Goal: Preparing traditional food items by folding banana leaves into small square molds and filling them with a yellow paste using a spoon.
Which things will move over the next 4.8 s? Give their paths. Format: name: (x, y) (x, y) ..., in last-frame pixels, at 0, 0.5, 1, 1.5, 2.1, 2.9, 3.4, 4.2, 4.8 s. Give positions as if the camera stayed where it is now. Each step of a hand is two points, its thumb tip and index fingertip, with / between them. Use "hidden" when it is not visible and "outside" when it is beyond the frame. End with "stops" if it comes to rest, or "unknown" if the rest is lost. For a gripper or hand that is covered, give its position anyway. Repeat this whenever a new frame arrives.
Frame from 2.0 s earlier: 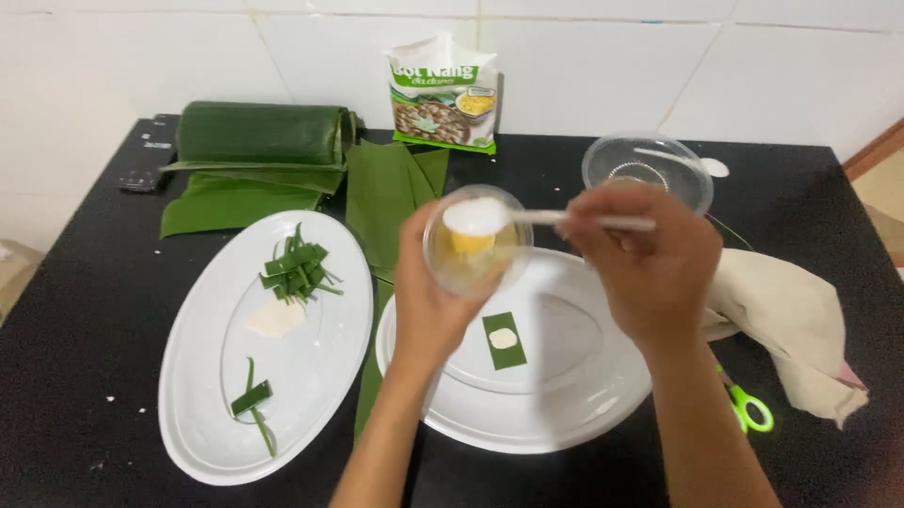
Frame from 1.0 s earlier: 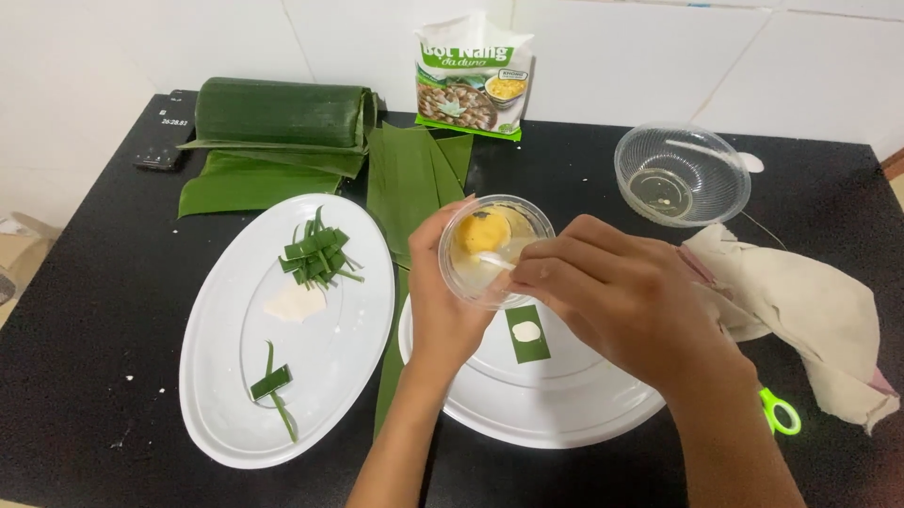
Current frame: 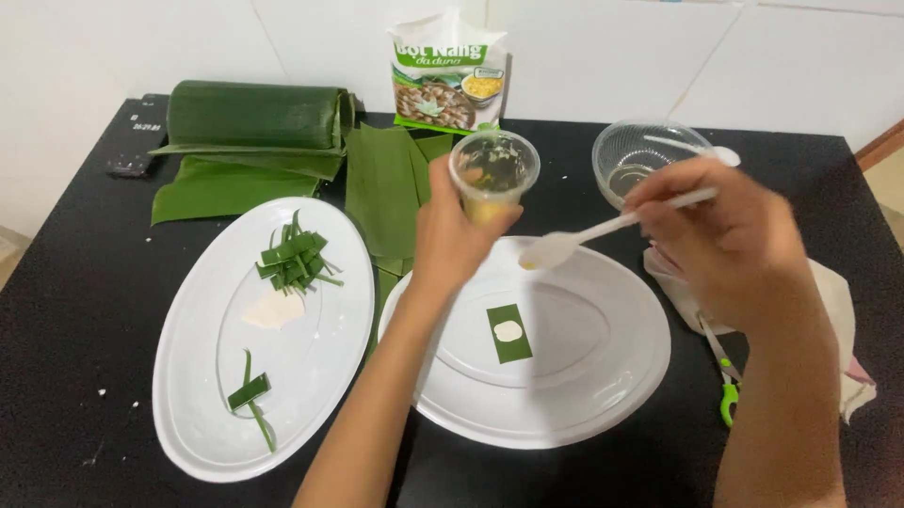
clear plastic cup of yellow paste: (492, 178) (513, 175) stops
white plastic spoon: (605, 229) (541, 275) (531, 286) (534, 284) (557, 260) (592, 272) (596, 272) (557, 313) (557, 313)
small banana leaf wrapper with dough: (508, 333) (508, 333) (510, 334) (511, 333) (507, 329) (506, 329) (506, 329) (504, 288) (489, 269)
left hand: (519, 212)/(468, 164) (485, 294)/(483, 290) (486, 341)/(510, 316) (484, 346)/(507, 326) (486, 343)/(507, 323) (474, 315)/(492, 297) (483, 316)/(483, 306) (492, 268)/(497, 259) (460, 249)/(468, 231)
right hand: (646, 204)/(639, 208) (555, 265)/(541, 270) (549, 267)/(536, 279) (544, 269)/(535, 280) (567, 251)/(556, 258) (605, 256)/(603, 260) (611, 263)/(598, 256) (514, 297)/(505, 276) (501, 288)/(489, 256)

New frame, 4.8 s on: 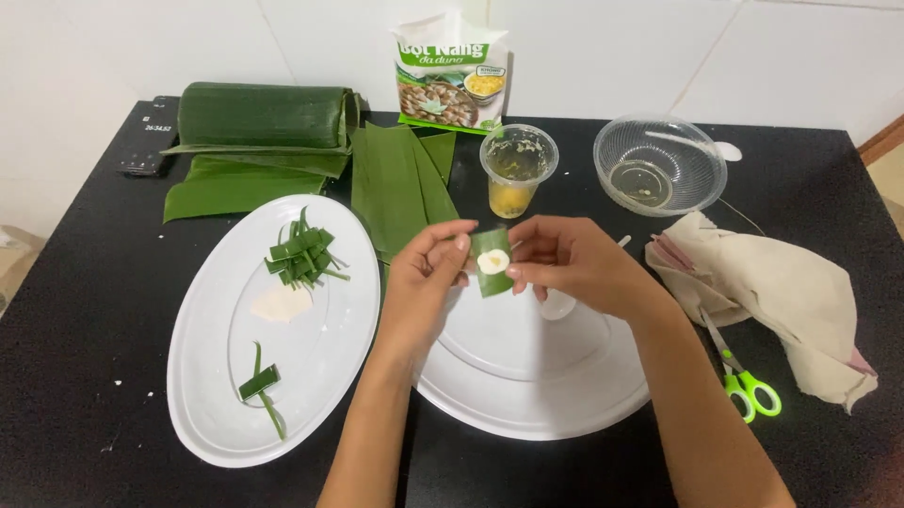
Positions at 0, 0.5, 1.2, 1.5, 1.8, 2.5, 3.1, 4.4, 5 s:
left hand: (465, 243)/(473, 226) (471, 250)/(490, 244) (475, 261)/(491, 247) (478, 262)/(493, 249) (478, 262)/(493, 250) (476, 264)/(493, 253) (479, 266)/(496, 254) (480, 254)/(490, 245) (492, 264)/(489, 242)
right hand: (505, 281)/(493, 250) (509, 263)/(516, 226) (512, 263)/(501, 246) (515, 268)/(502, 257) (520, 266)/(501, 258) (522, 267)/(504, 261) (527, 240)/(514, 212) (507, 270)/(498, 259) (506, 258)/(501, 244)

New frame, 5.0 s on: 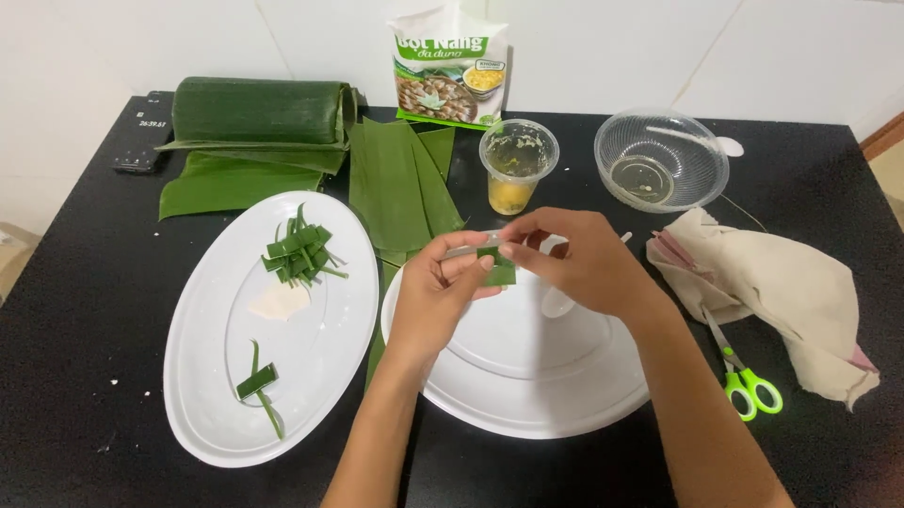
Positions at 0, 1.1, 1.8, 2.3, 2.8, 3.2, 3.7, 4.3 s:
small banana leaf wrapper with dough: (496, 265) (506, 279) (513, 290) (488, 248) (482, 251) (478, 251) (481, 247) (492, 253)
left hand: (490, 262)/(488, 240) (502, 272)/(481, 242) (504, 288)/(489, 254) (498, 265)/(497, 250) (478, 251)/(484, 244) (466, 241)/(486, 243) (476, 247)/(481, 239) (484, 253)/(485, 246)

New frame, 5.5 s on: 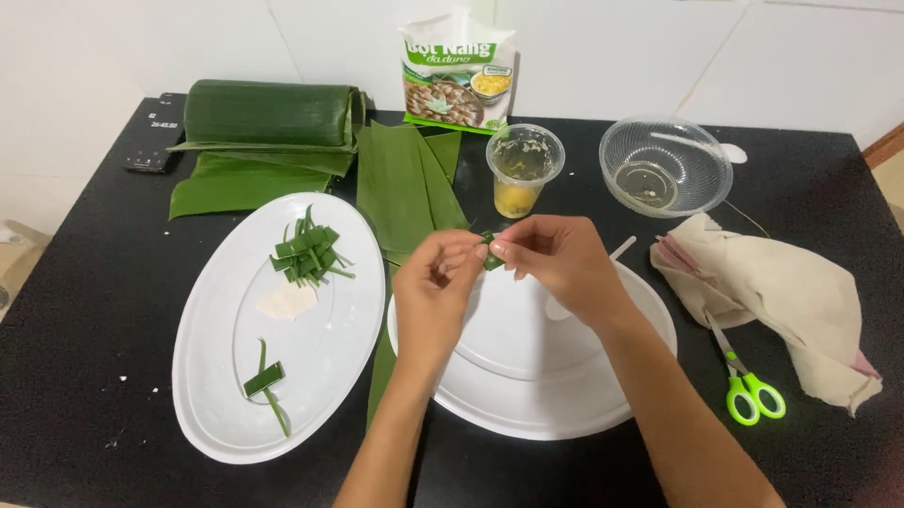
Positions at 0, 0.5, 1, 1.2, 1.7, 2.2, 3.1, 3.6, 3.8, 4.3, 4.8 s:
small banana leaf wrapper with dough: (490, 253) (288, 229) (275, 318) (407, 380) (485, 234) (501, 250) (527, 275) (529, 269) (494, 304) (346, 270) (503, 276)
long banana leaf strip: (381, 360) (381, 360) (371, 493) (522, 363) (477, 290) (529, 369) (532, 396) (527, 384) (550, 379) (383, 382) (385, 378)
thin banana leaf tie: hidden hidden hidden hidden hidden hidden hidden hidden (535, 308) (519, 372) (532, 350)
left hand: (486, 251)/(485, 243) (294, 239)/(272, 218) (280, 333)/(278, 311) (384, 350)/(417, 370) (474, 216)/(455, 256) (552, 294)/(550, 286) (531, 296)/(536, 291) (535, 286)/(540, 281) (496, 342)/(499, 338) (353, 293)/(343, 284) (487, 298)/(506, 253)
right hand: (494, 255)/(494, 247) (394, 424)/(385, 388) outside (612, 314)/(618, 302) (521, 396)/(512, 398) (551, 275)/(549, 257) (541, 292)/(537, 282) (544, 283)/(545, 278) (561, 277)/(554, 277) (539, 286)/(537, 278) (545, 286)/(543, 261)

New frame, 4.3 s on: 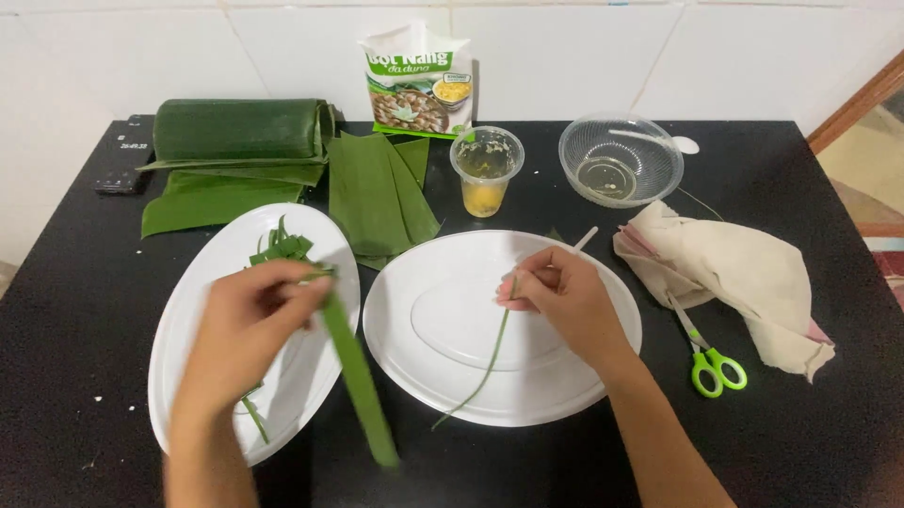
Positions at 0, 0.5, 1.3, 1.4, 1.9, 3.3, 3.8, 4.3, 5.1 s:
small banana leaf wrapper with dough: (319, 271) (470, 267) (502, 314) (503, 314) (509, 324) (461, 271) (469, 271) (492, 309) (496, 322)
thin banana leaf tie: (493, 360) (504, 338) (495, 327) (494, 327) (502, 329) (468, 311) (468, 307) (493, 293) (489, 317)
left hand: (327, 293)/(317, 285) (456, 289)/(472, 245) (501, 309)/(498, 305) (501, 312)/(501, 307) (504, 326)/(505, 320) (456, 272)/(460, 274) (455, 271)/(462, 271) (486, 309)/(486, 314) (493, 324)/(492, 321)
right hand: (506, 276)/(506, 270) (512, 276)/(510, 253) (507, 269)/(512, 251) (506, 268)/(511, 252) (509, 264)/(517, 252) (473, 324)/(470, 315) (484, 308)/(480, 296) (497, 289)/(494, 275) (491, 316)/(489, 303)

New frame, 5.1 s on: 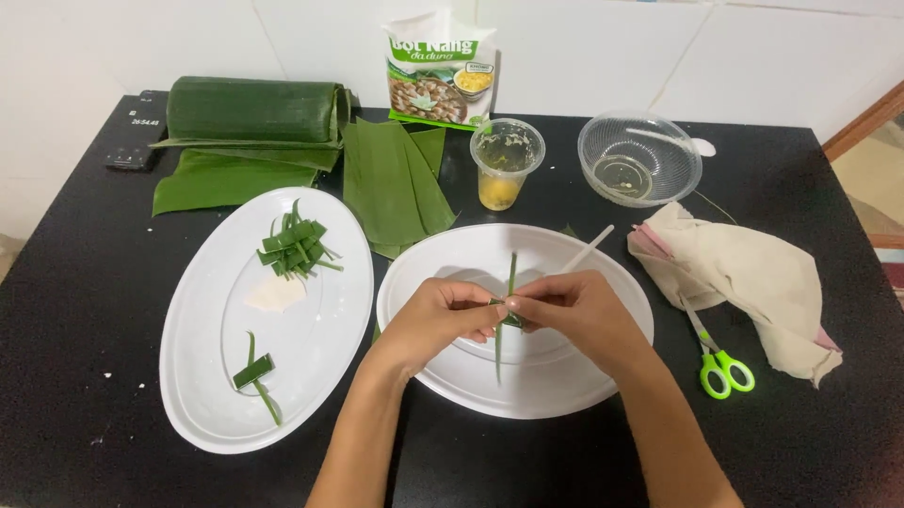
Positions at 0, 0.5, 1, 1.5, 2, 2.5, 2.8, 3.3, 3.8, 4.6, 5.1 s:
small banana leaf wrapper with dough: (510, 316) (505, 293) (501, 284) (500, 299) (501, 316) stops
thin banana leaf tie: (503, 310) (507, 293) (470, 326) (497, 302) (507, 296) stops
left hand: (507, 318)/(505, 315) (507, 304)/(505, 307) (504, 299)/(497, 303) (486, 314)/(481, 313) (502, 307)/(494, 307) (499, 296)/(497, 297) (497, 301)/(492, 290) (498, 302)/(503, 305) (494, 300)/(495, 297) (498, 306)/(505, 306) (492, 299)/(496, 310)
right hand: (505, 309)/(502, 296) (510, 295)/(509, 288) (507, 285)/(506, 284) (508, 301)/(508, 301) (505, 306)/(506, 308) (511, 302)/(504, 301) stops

